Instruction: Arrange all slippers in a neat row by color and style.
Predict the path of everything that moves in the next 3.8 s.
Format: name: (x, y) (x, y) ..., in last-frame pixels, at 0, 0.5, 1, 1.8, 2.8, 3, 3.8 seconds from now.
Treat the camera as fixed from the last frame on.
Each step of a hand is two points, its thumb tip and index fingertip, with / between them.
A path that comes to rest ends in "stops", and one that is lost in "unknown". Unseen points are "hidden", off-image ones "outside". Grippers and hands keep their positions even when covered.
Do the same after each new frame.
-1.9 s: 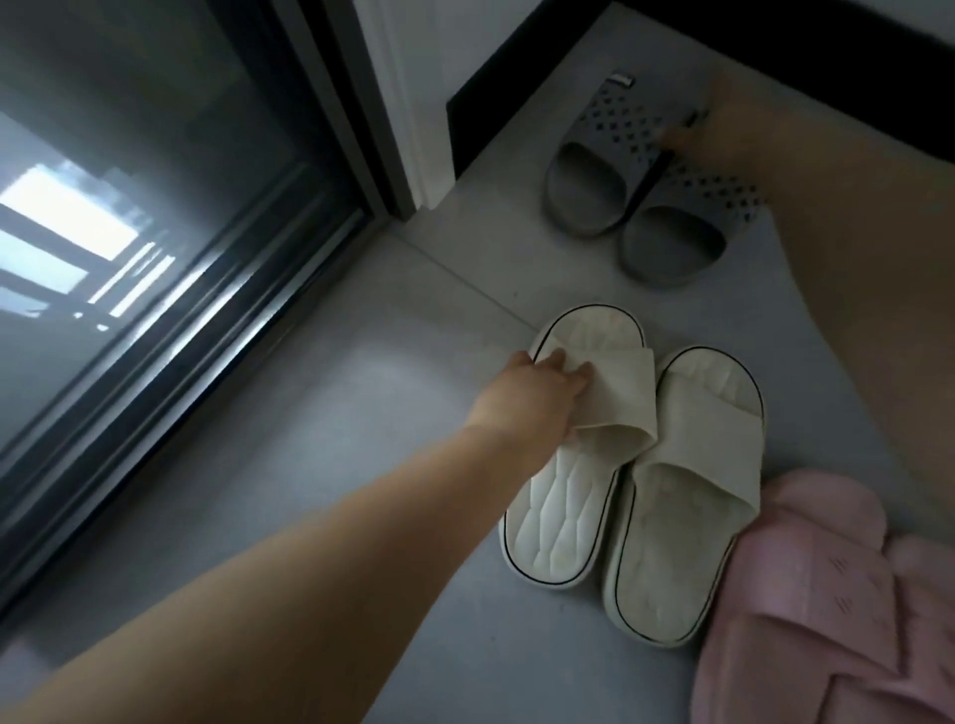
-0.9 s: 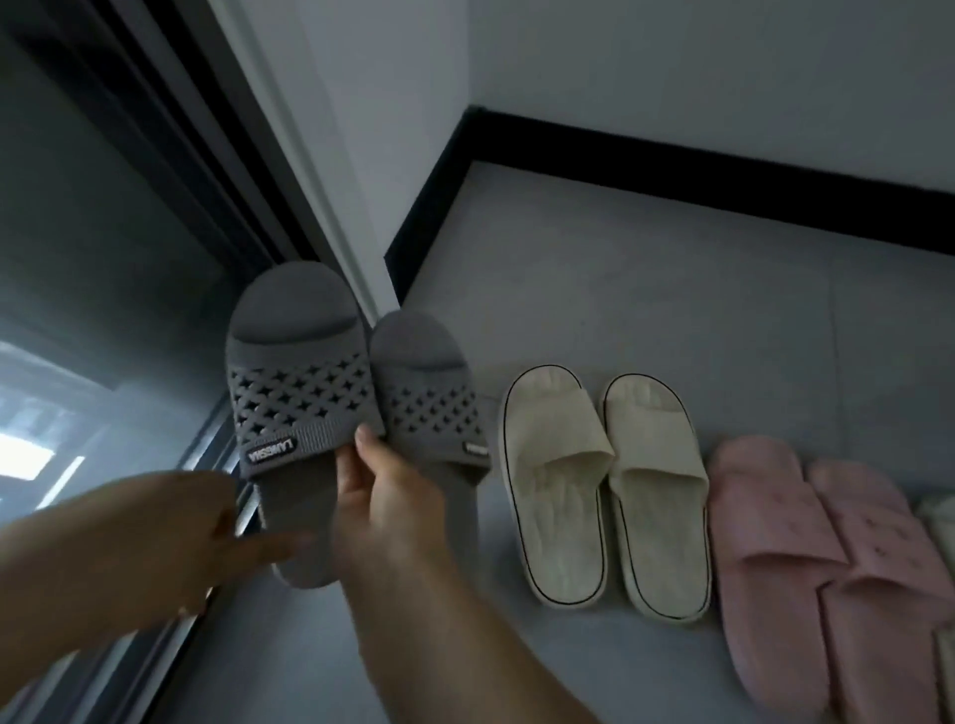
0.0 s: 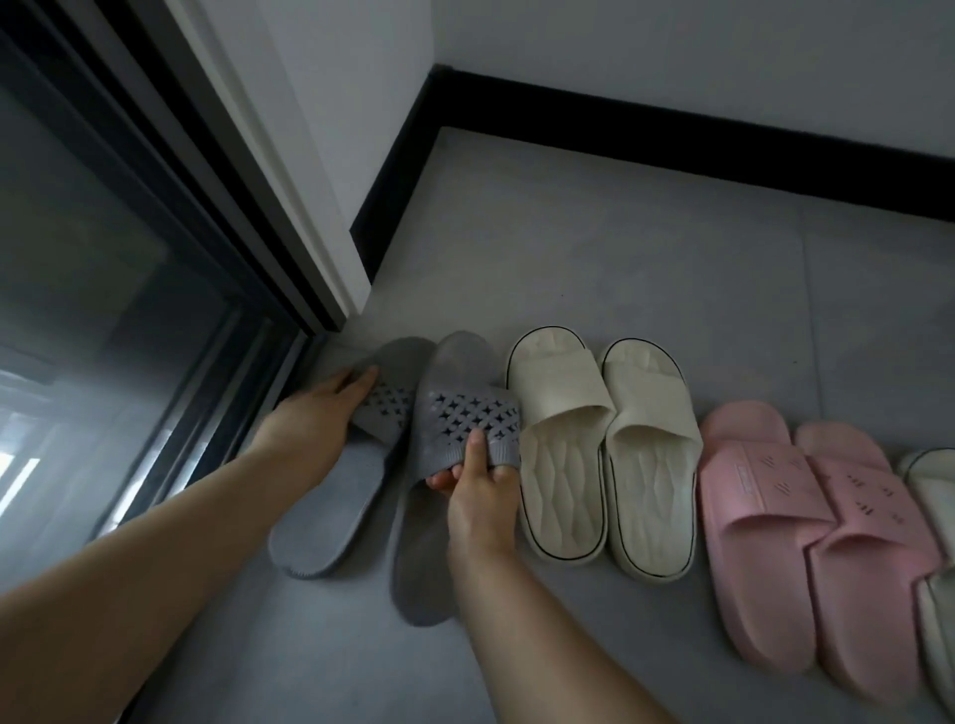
gray perforated slipper: (352, 452) (339, 425) (346, 423) (343, 388) stops
gray perforated slipper: (452, 470) (439, 442) (443, 438) stops
cream slipper with black trim: (651, 455) (651, 455) (651, 455) (654, 453) (654, 482) (652, 481) (668, 489)
left hand: (330, 415)/(371, 357) (303, 397)/(328, 338) (303, 404)/(330, 351) (585, 414)/(576, 344) (538, 417)/(592, 366) (533, 419)/(587, 370) (824, 535)/(844, 470)
right hand: (479, 428)/(462, 469) (421, 397)/(398, 437) (380, 462)/(386, 435) (693, 472)/(711, 409) (710, 476)/(712, 442) (707, 467)/(704, 439) outside

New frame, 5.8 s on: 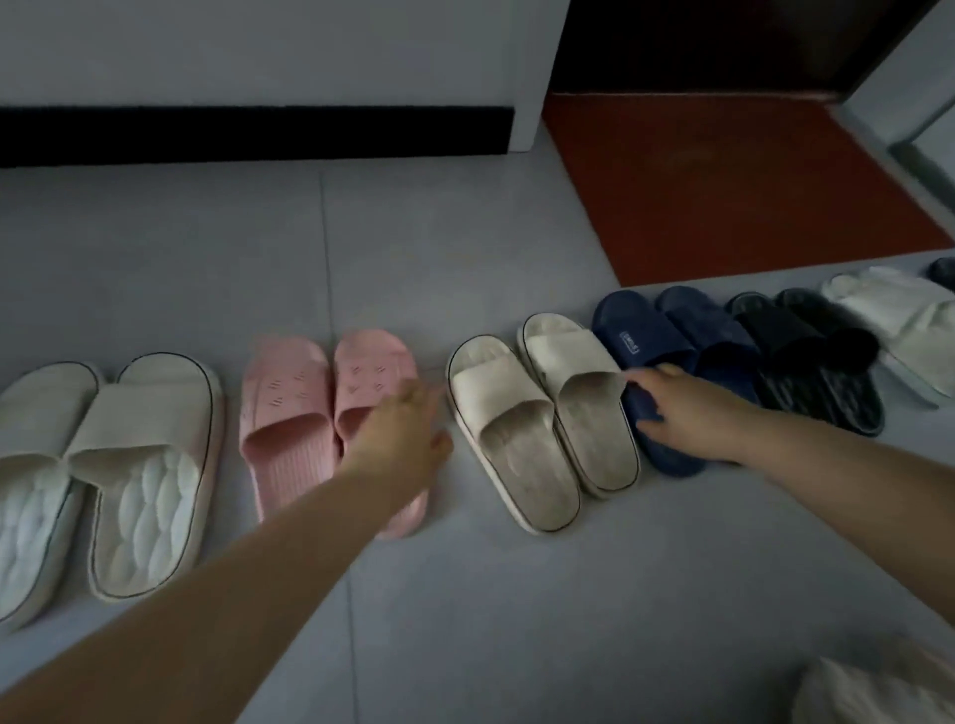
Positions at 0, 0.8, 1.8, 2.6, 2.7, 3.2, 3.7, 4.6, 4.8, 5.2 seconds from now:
worn beige slipper: (512, 431) (495, 419) (495, 410) (495, 410) (495, 410) hidden hidden hidden hidden hidden
navy blue slipper: (649, 379) (649, 379) (649, 379) (677, 389) (671, 391) (660, 379) (660, 379) (660, 379) hidden hidden
black slipper with white trim: (836, 358) (836, 358) (836, 358) (895, 352) (898, 351) (916, 330) stops
white slipper with black trim: (922, 306) (922, 306) (922, 306) (922, 306) (922, 306) (922, 306) (947, 334) stops
left hand: (442, 424)/(431, 370) (479, 391)/(447, 369) (727, 372)/(701, 306) (731, 347)/(699, 315) (724, 345)/(690, 315) (724, 350)/(685, 311) (862, 356)/(883, 307) (901, 318)/(884, 282) (940, 320)/(926, 293) outside/(909, 317)
right hand: (630, 421)/(619, 369) (602, 378)/(567, 324) (891, 393)/(859, 350) (840, 355)/(806, 306) (837, 353)/(803, 304) (885, 353)/(847, 285) outside/(947, 289) outside outside outside

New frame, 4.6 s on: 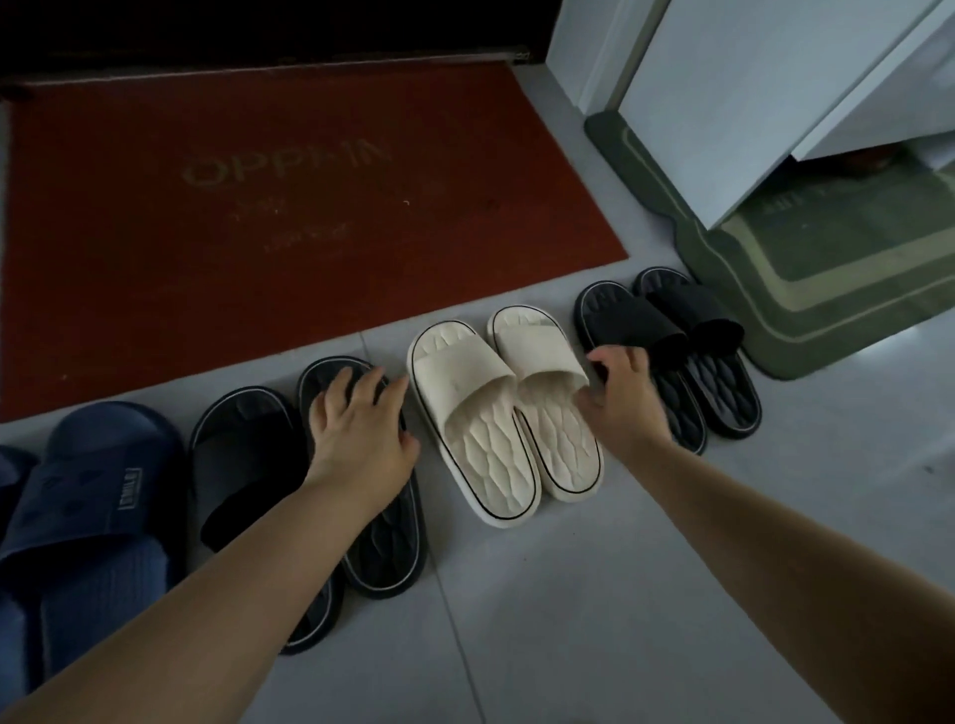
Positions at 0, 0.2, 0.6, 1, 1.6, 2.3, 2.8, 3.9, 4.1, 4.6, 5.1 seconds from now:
left hand: (407, 424)/(398, 363) (466, 419)/(469, 370) (537, 412)/(493, 387) (515, 408)/(493, 401) (507, 412)/(482, 404) (533, 404)/(514, 405) (522, 408)/(497, 402) (535, 438)/(508, 386) (531, 444)/(513, 389) (492, 439)/(495, 406) (439, 417)/(447, 364)
right hand: (579, 389)/(589, 357) (655, 385)/(678, 370) (672, 334)/(691, 326) (677, 326)/(688, 319) (573, 373)/(574, 342) (584, 371)/(582, 338) (674, 338)/(681, 333) (675, 364)/(684, 340) (676, 362)/(675, 341) (568, 375)/(573, 338) (666, 355)/(695, 346)

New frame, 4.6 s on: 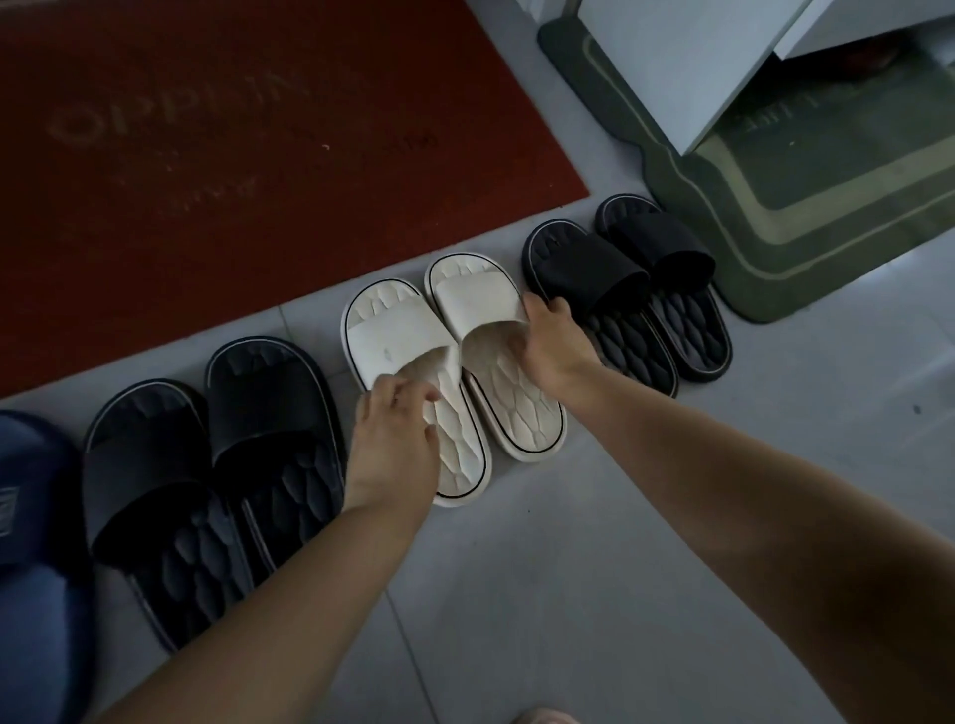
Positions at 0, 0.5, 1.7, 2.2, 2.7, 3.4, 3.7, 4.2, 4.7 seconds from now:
navy blue slipper: (36, 567) (36, 567) (36, 567) (36, 567) (36, 567) (36, 567) (36, 567) (69, 571) (22, 576)
black slipper with white trim: (161, 515) (161, 515) (161, 515) (161, 515) (198, 512) (209, 486) stops
black slipper with white trim: (276, 463) (276, 463) (276, 463) (276, 463) (299, 461) (295, 446) stops
left hand: (426, 420)/(429, 382) (368, 399)/(374, 337) (369, 400)/(383, 341) (372, 399)/(359, 353) (135, 508)/(99, 445) outside outside outside outside
right hand: (518, 338)/(524, 295) (628, 307)/(662, 294) (522, 312)/(506, 277) (485, 353)/(473, 295) (344, 419)/(299, 354) (246, 455)/(181, 392) (27, 623)/(42, 529) (62, 568)/(24, 490) outside

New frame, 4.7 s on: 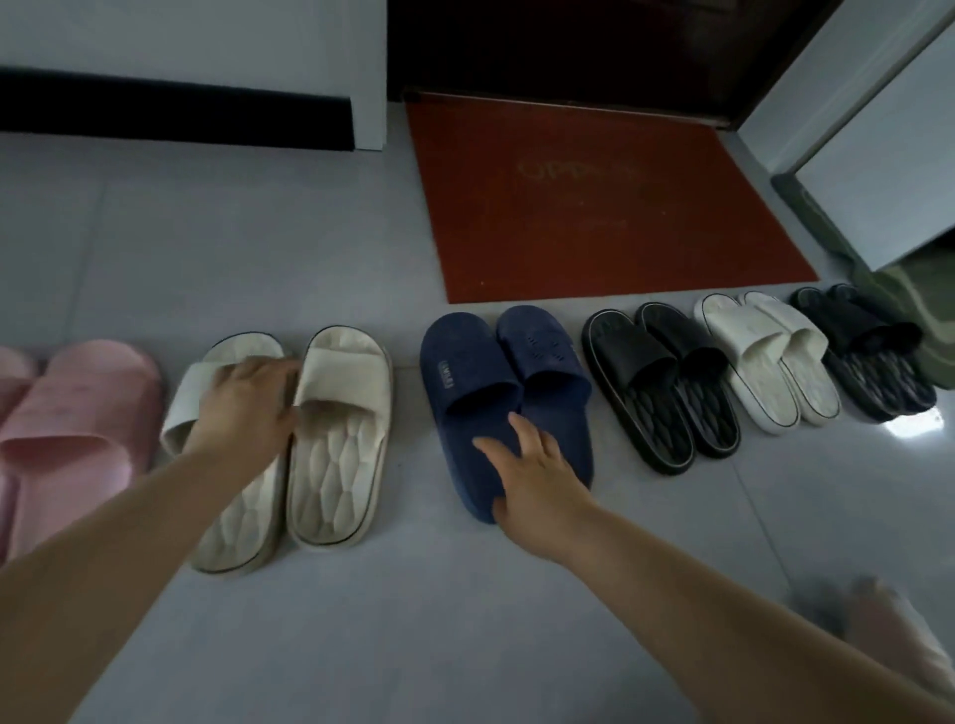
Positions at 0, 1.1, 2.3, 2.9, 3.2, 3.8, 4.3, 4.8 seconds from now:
pink slipper: (9, 403) (9, 403) outside outside stops
pink slipper: (78, 455) (78, 455) (110, 457) (91, 468) stops
worn beige slipper: (234, 451) (253, 435) (246, 442) stops
worn beige slipper: (340, 434) (354, 414) (305, 422) stops
left hand: (287, 414)/(289, 368) (211, 456)/(198, 394) outside outside outside outside outside outside
right hand: (493, 493)/(474, 427) (393, 442)/(367, 404) outside/(37, 444) outside/(16, 473) outside outside outside outside

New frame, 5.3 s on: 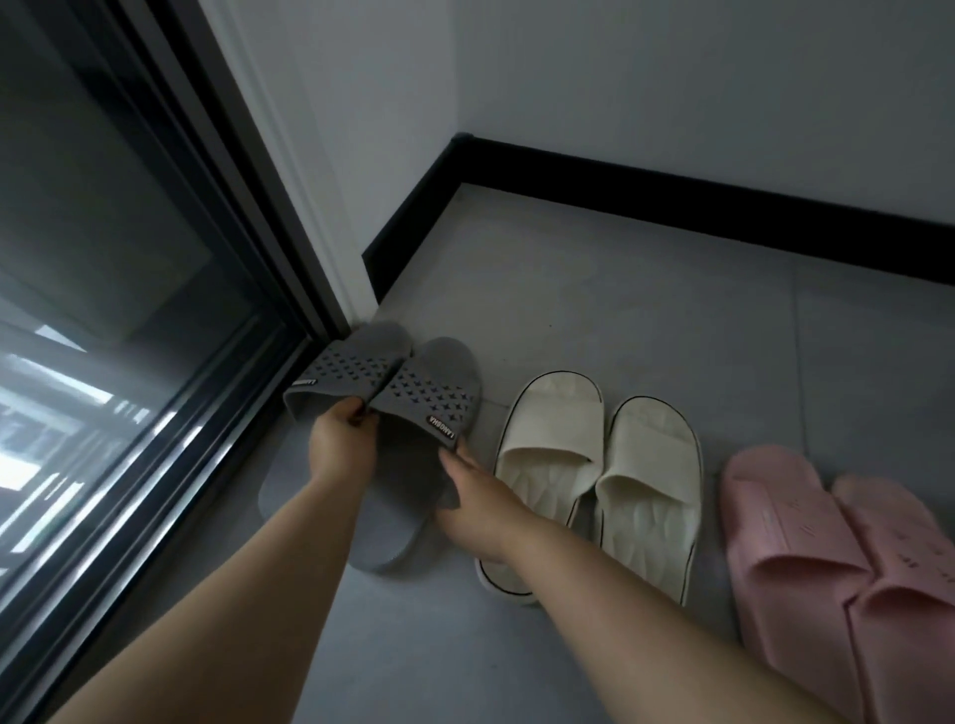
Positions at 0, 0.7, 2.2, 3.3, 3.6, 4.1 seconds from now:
gray perforated slipper: (413, 445) (424, 419) stops
cream slipper with black trim: (542, 481) (542, 481) (537, 477) (566, 469) stops
pink slipper: (791, 582) (791, 582) (791, 582) (765, 560) (777, 559) (777, 559)
pink slipper: (903, 605) (903, 605) (903, 605) (881, 610) stops
left hand: (371, 416)/(378, 411) (471, 431)/(458, 389) (505, 448)/(511, 421) (746, 537)/(733, 462) (940, 571)/(951, 501) outside
right hand: (422, 505)/(427, 436) (584, 553)/(567, 517) (624, 526)/(614, 472) outside outside outside

